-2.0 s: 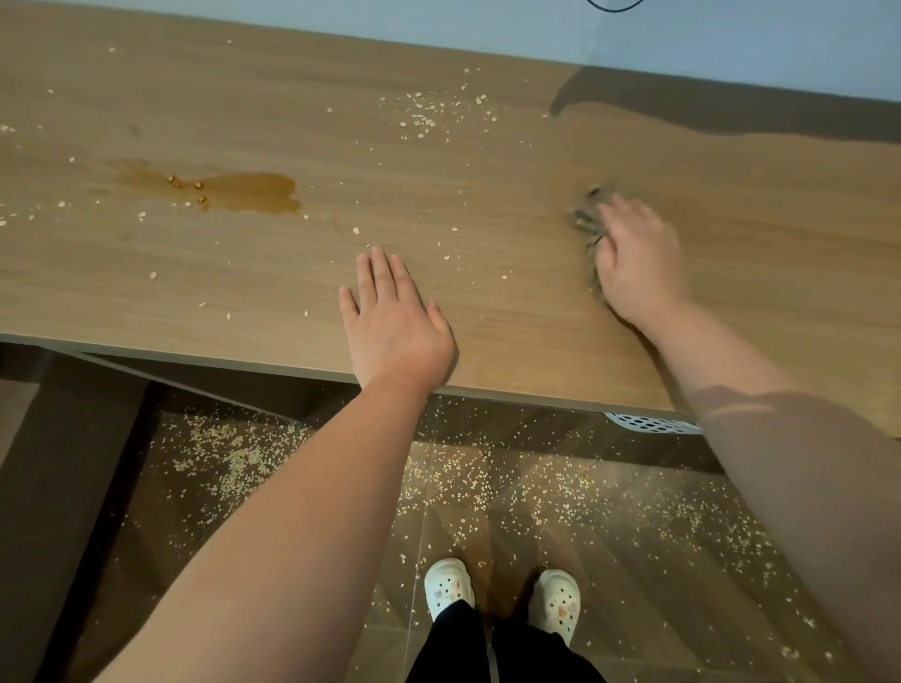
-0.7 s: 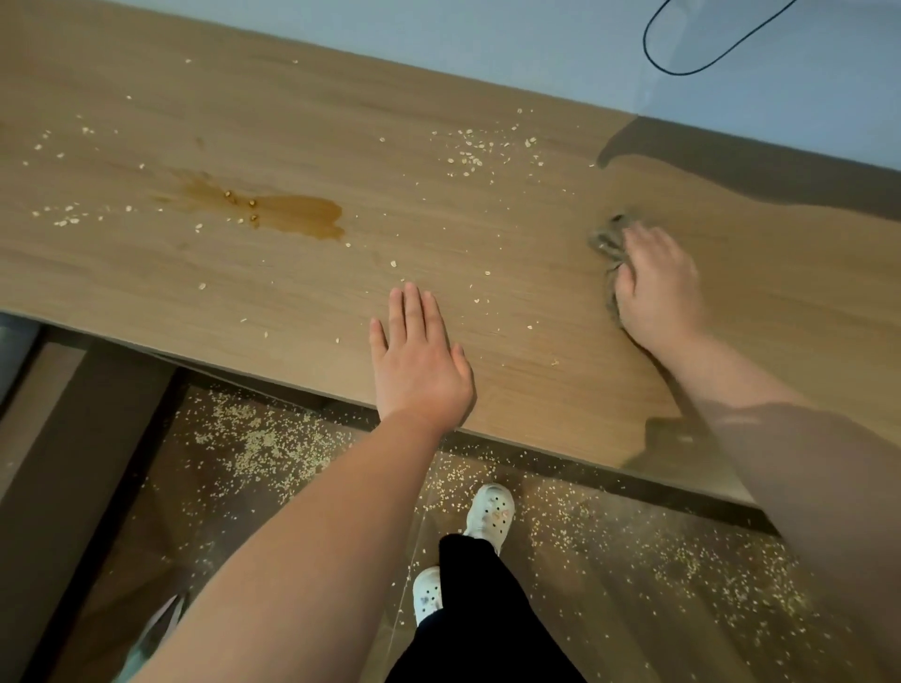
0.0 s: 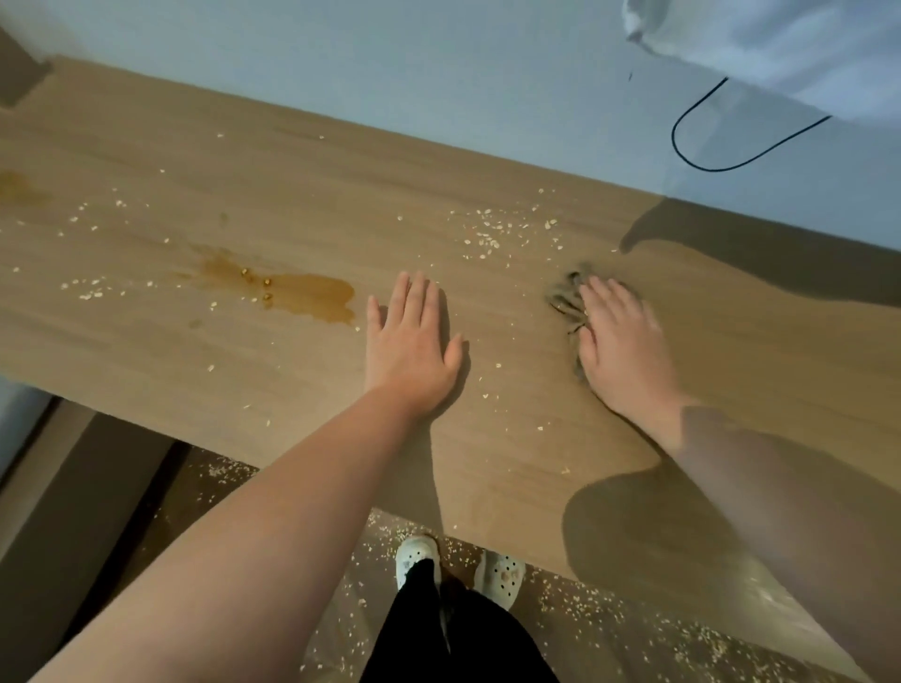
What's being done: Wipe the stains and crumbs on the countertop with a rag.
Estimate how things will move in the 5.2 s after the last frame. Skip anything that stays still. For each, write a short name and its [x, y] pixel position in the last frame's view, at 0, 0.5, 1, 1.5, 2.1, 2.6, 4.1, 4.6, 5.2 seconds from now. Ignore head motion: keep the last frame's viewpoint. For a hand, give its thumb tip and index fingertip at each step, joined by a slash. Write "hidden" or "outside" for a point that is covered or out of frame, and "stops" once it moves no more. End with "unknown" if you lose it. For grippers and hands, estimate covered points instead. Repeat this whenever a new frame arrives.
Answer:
gray-green rag: [573, 301] [604, 223] [600, 197] [508, 254] [598, 233] [487, 220] [645, 268] [670, 280] [601, 246]
cluster of pale oat crumbs: [503, 232] [503, 232] [503, 232] [479, 260] [479, 263] [482, 267] [480, 306] stops
left hand: [455, 327]/[426, 277] [458, 327]/[434, 275] [459, 328]/[437, 275] [460, 327]/[436, 273] [460, 326]/[435, 272] [458, 326]/[431, 271] [457, 327]/[431, 273] [445, 340]/[429, 272] [425, 371]/[402, 312]
right hand: [586, 322]/[592, 282] [597, 246]/[615, 215] [602, 212]/[619, 183] [525, 268]/[505, 235] [608, 247]/[607, 215] [506, 233]/[481, 209] [658, 287]/[658, 257] [675, 296]/[691, 268] [607, 269]/[608, 240]

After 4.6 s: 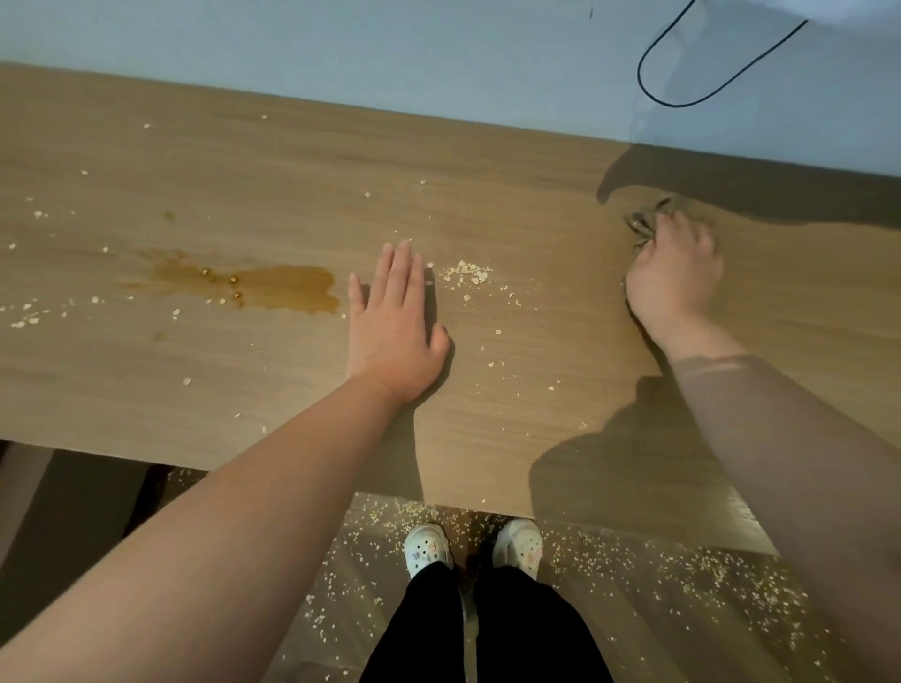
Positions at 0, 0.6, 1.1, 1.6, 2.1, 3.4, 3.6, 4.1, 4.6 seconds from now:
gray-green rag: [648, 224] [577, 199] [574, 255] [650, 350] [706, 312] [568, 308] [598, 331] [631, 373] [631, 393]
left hand: [437, 316]/[408, 247] [423, 351]/[386, 294] [424, 351]/[386, 293] [435, 391]/[391, 332] [436, 394]/[396, 332] [435, 394]/[397, 333] [437, 395]/[398, 334] [437, 395]/[396, 336] [397, 399]/[365, 333]
right hand: [656, 238]/[666, 210] [586, 221]/[583, 192] [583, 289]/[574, 249] [634, 389]/[664, 345] [679, 340]/[710, 309] [570, 343]/[575, 300] [618, 352]/[606, 311] [637, 404]/[649, 357] [629, 424]/[650, 381]

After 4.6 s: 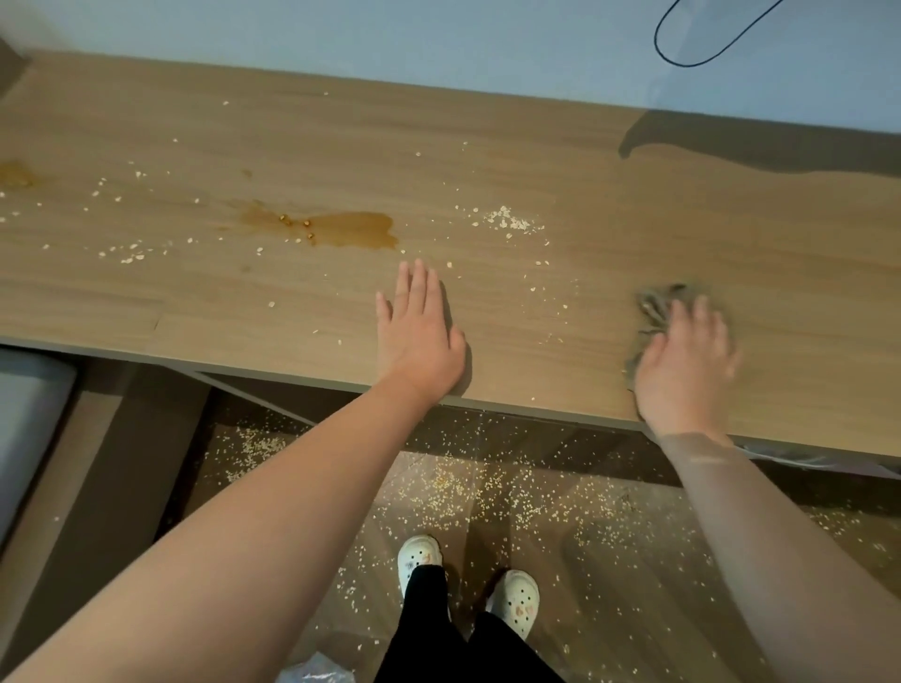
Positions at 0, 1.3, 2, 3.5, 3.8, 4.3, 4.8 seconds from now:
gray-green rag: [659, 311] [578, 209] [466, 273] [612, 307] [512, 268] [499, 276] [491, 295]
cluster of pale oat crumbs: [507, 221] [507, 221] [475, 305] hidden hidden hidden hidden
left hand: [453, 316]/[425, 260] [412, 310]/[383, 259] [400, 308]/[385, 259] stops
right hand: [658, 336]/[676, 301] [583, 227]/[595, 194] [492, 290]/[458, 265] [611, 317]/[624, 284] [493, 300]/[494, 263] [489, 308]/[486, 279] [485, 328]/[479, 298]

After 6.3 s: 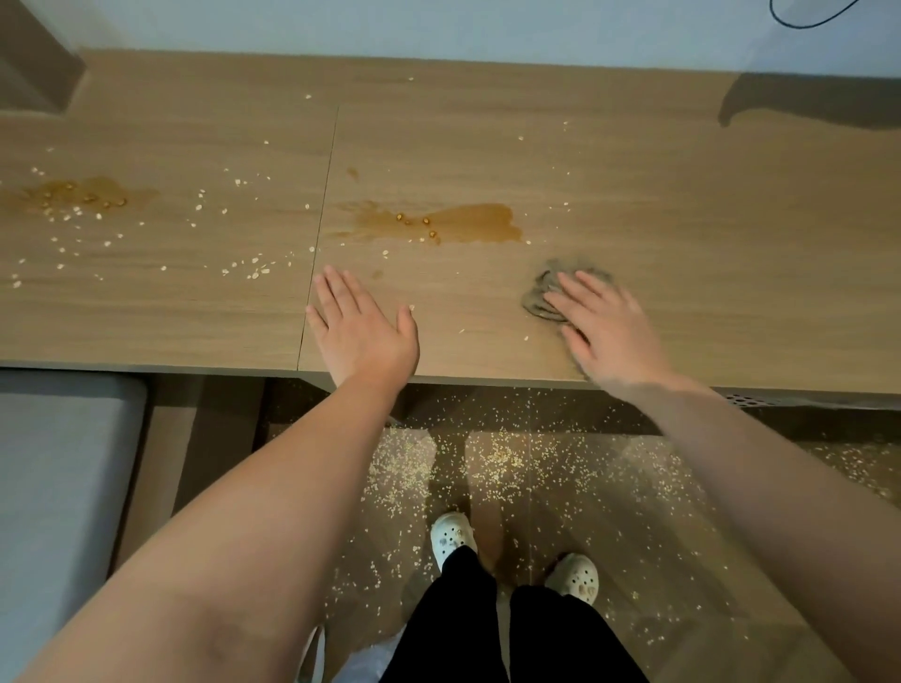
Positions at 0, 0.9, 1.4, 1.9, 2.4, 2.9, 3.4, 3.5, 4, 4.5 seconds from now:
gray-green rag: [553, 292] [551, 294] [599, 237] [537, 217] [566, 182] [502, 148] [517, 80] [490, 87] [480, 114] [474, 189]
left hand: [397, 303]/[337, 270] [403, 287]/[335, 272] [402, 291]/[337, 271] [400, 291]/[338, 272] [409, 274]/[335, 270] stops
right hand: [563, 321]/[551, 288] [550, 324]/[547, 290] [610, 258]/[608, 228] [554, 230]/[548, 200] [575, 201]/[576, 172] [511, 163]/[508, 134] [527, 87]/[523, 77] [503, 93]/[493, 79] [490, 120]/[476, 104] [498, 198]/[470, 185]

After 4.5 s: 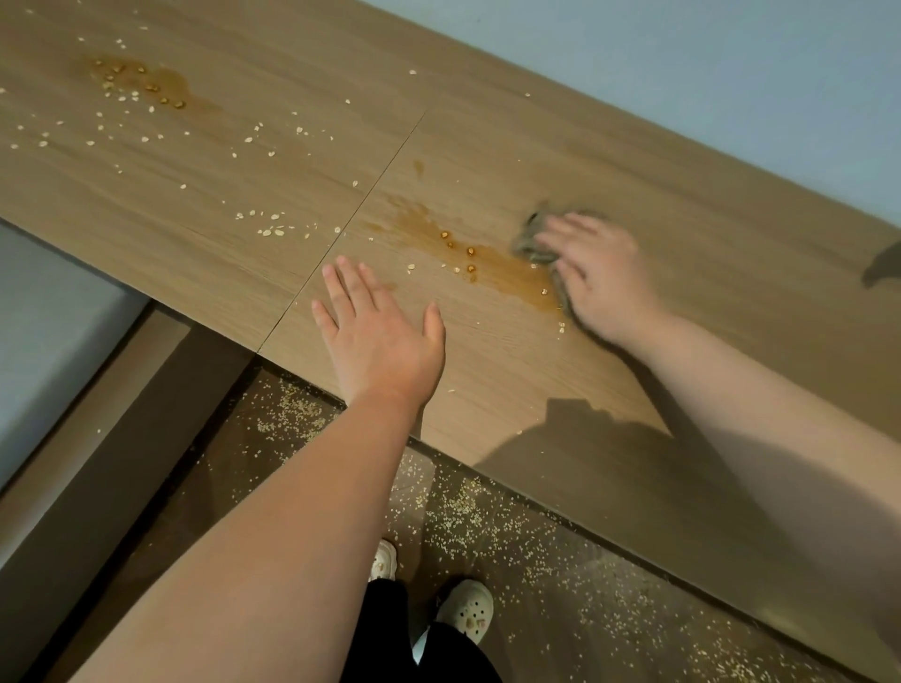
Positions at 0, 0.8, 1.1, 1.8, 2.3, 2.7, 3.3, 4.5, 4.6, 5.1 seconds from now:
gray-green rag: [541, 238] [621, 265] [674, 288] [544, 304] [614, 336] [702, 453] [640, 400] [552, 359] [513, 342] [740, 503]
left hand: [426, 300]/[352, 261] [422, 300]/[351, 262] [422, 300]/[351, 260] [426, 303]/[357, 261] [422, 314]/[362, 258] [373, 307]/[342, 249] [351, 310]/[327, 238] stops
right hand: [563, 258]/[539, 232] [625, 290]/[621, 257] [691, 309]/[687, 278] [540, 342]/[539, 298] [624, 369]/[625, 327] [663, 474]/[713, 460] [589, 405]/[643, 395] [509, 377]/[558, 357] [472, 365]/[514, 332] [696, 503]/[771, 527]

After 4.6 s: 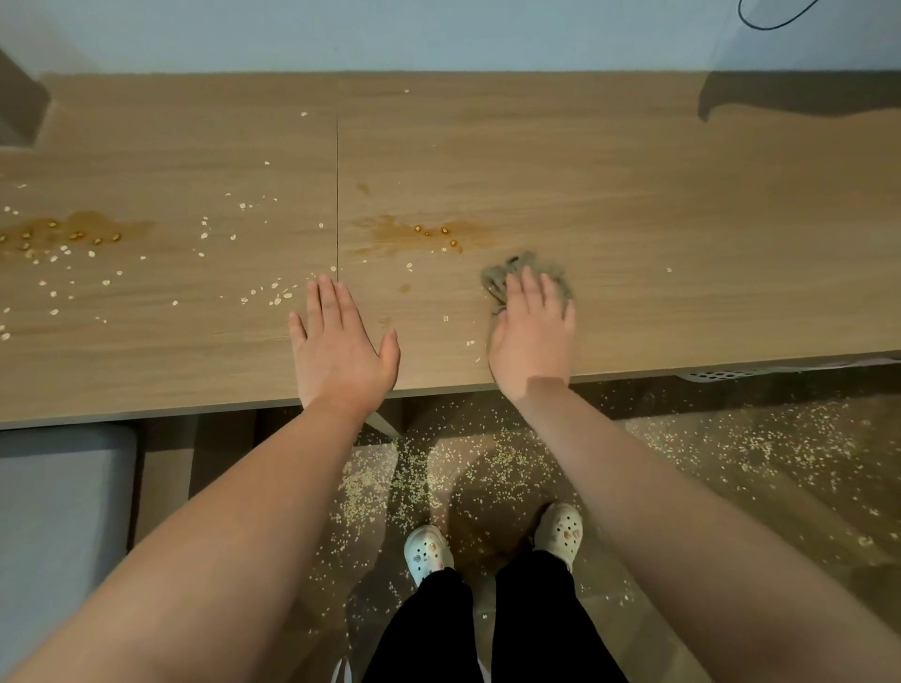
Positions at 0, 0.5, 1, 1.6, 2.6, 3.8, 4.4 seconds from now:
gray-green rag: [517, 279] [715, 299] [498, 293] [536, 259] [462, 214] [403, 113] [382, 249]
left hand: [384, 324]/[330, 279] [385, 323]/[333, 278] [385, 324]/[331, 279] [387, 324]/[334, 277] [380, 303]/[322, 274] [374, 305]/[321, 272] [372, 303]/[322, 272]
right hand: [499, 311]/[511, 273] [690, 315]/[739, 302] [499, 328]/[486, 302] [533, 284]/[539, 249] [487, 228]/[463, 210] [422, 110]/[401, 108] [413, 249]/[377, 255]

